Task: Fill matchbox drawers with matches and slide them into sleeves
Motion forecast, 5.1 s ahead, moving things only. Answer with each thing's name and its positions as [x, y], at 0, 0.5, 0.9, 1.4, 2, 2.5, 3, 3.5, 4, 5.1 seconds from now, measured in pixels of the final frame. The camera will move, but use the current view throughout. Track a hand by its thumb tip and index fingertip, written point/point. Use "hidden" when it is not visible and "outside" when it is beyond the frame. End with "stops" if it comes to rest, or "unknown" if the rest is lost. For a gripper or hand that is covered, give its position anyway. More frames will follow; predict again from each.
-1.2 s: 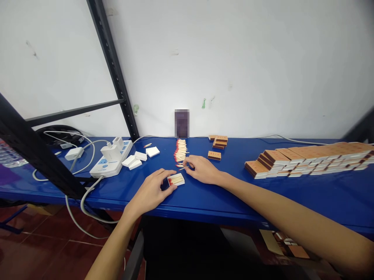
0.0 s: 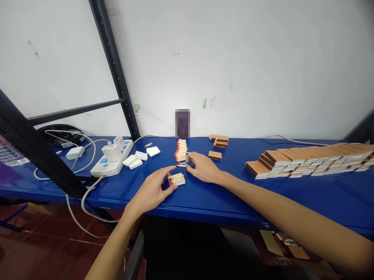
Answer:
red-tipped match: hidden hidden hidden [181, 166] [182, 166] [177, 174] hidden hidden hidden hidden
left hand: [176, 184]/[177, 167] [176, 186]/[183, 175] [175, 185]/[175, 172] [176, 185]/[181, 177] [176, 185]/[180, 175] [176, 184]/[176, 164] [176, 184]/[179, 174] [175, 184]/[175, 164] [177, 186]/[182, 173] [177, 185]/[181, 177]
right hand: [188, 166]/[187, 163] [188, 163]/[188, 165] [185, 168]/[184, 170] [188, 164]/[186, 164] [186, 162]/[188, 167] [180, 171]/[181, 175] [185, 166]/[186, 168] [181, 169]/[182, 173] [185, 167]/[185, 169] [186, 162]/[184, 164]

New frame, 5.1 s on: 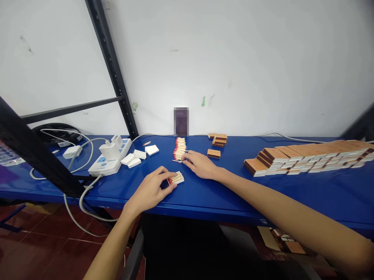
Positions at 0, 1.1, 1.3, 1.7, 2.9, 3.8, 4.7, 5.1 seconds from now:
left hand: [176, 183]/[180, 176] [175, 181]/[183, 173] [175, 182]/[183, 176] [176, 183]/[181, 173] [175, 184]/[177, 177] [176, 184]/[178, 173] [175, 184]/[180, 174] [174, 183]/[176, 169]
right hand: [184, 161]/[183, 162] [192, 157]/[189, 155] [190, 156]/[187, 156] [183, 161]/[184, 161] [181, 164]/[183, 167] [180, 167]/[181, 169] [181, 162]/[183, 165] [182, 165]/[185, 169]

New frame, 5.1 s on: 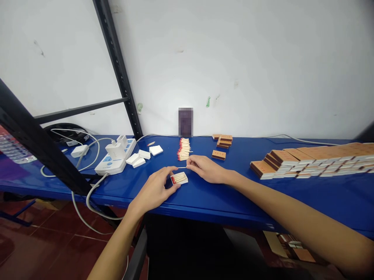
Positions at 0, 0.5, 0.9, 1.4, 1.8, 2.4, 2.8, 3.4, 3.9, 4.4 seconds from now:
red-tipped match: hidden hidden hidden hidden hidden hidden [188, 159] [180, 165] [181, 171] [179, 174]
left hand: [179, 184]/[180, 169] [179, 184]/[181, 177] [179, 184]/[182, 176] [179, 184]/[181, 173] [178, 183]/[179, 165] [179, 183]/[181, 170] [179, 183]/[181, 171] [179, 183]/[181, 168] [179, 184]/[184, 176] [179, 184]/[180, 169]
right hand: [186, 166]/[189, 169] [185, 167]/[185, 171] [189, 161]/[188, 160] [188, 161]/[190, 164] [185, 162]/[185, 165] [194, 156]/[194, 158] [192, 158]/[193, 159] [186, 166]/[187, 168] [188, 169]/[179, 169] [181, 174]/[182, 177]

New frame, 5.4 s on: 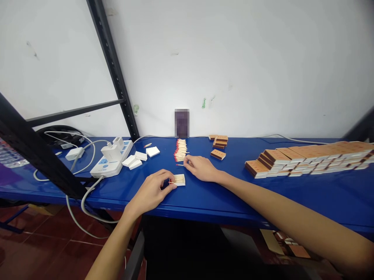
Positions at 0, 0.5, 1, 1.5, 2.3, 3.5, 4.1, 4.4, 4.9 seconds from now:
red-tipped match: [180, 164] [176, 175] hidden hidden hidden hidden hidden hidden hidden
left hand: [176, 184]/[176, 185] [175, 184]/[167, 184] [175, 184]/[171, 184] [175, 184]/[169, 184] [175, 184]/[173, 184] [175, 183]/[173, 180] [175, 183]/[176, 180] [175, 183]/[179, 177] [174, 182]/[174, 165]
right hand: [185, 163]/[186, 166] [180, 174]/[182, 176] [181, 170]/[182, 169] [180, 170]/[181, 170] [187, 162]/[187, 163] [179, 184]/[181, 183] [181, 173]/[182, 175] [187, 161]/[187, 161] [184, 161]/[185, 164]

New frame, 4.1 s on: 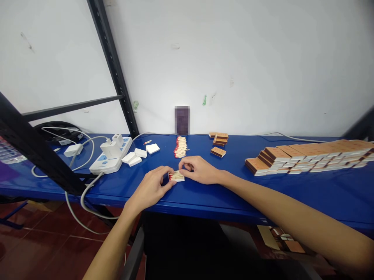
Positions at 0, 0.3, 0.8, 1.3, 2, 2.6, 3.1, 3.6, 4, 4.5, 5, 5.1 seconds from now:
orange matchbox sleeve: [218, 152] [218, 152] [218, 152] [218, 152] [218, 152] [218, 152] [218, 152] [217, 154] [213, 154] [190, 174] stops
red-tipped match: hidden hidden hidden hidden hidden [181, 161] [175, 169] hidden hidden hidden hidden hidden
left hand: [175, 180]/[176, 177] [175, 180]/[179, 174] [174, 179]/[174, 162] [173, 178]/[174, 165] [172, 180]/[176, 170] [174, 179]/[176, 170] [173, 179]/[175, 165] [174, 181]/[179, 171] [175, 181]/[183, 172] [175, 180]/[178, 166] [174, 181]/[180, 169] [174, 180]/[180, 169]
right hand: [181, 170]/[182, 172] [187, 159]/[186, 158] [183, 158]/[185, 161] [179, 167]/[181, 169] [181, 161]/[182, 163] [185, 160]/[185, 163] [177, 167]/[179, 171] [212, 150]/[213, 147] [210, 155]/[207, 147] [191, 181]/[181, 170] [188, 179]/[181, 170] [186, 181]/[179, 171]

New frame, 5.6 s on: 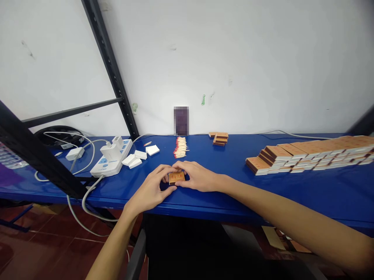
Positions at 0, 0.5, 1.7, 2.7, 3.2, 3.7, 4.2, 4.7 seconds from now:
orange matchbox sleeve: [176, 177] [252, 146] hidden hidden hidden hidden hidden hidden
empty white matchbox drawer: [153, 150] [153, 150] [153, 150] [178, 170] [175, 178] [177, 177] [177, 176] [175, 168]
orange matchbox sleeve: [221, 135] [221, 135] [221, 135] [212, 154] stops
left hand: [175, 186]/[181, 170] [177, 183]/[181, 174] [174, 175]/[175, 164] [176, 169]/[181, 154] [174, 184]/[180, 171] [176, 182]/[176, 171] [176, 181]/[176, 174] [174, 171]/[173, 167]
right hand: [176, 185]/[172, 175] [247, 151]/[252, 150] [229, 153]/[225, 147] [214, 158]/[203, 150] [182, 155]/[183, 155] [184, 159]/[184, 161] [186, 164]/[185, 164] [184, 157]/[185, 160]

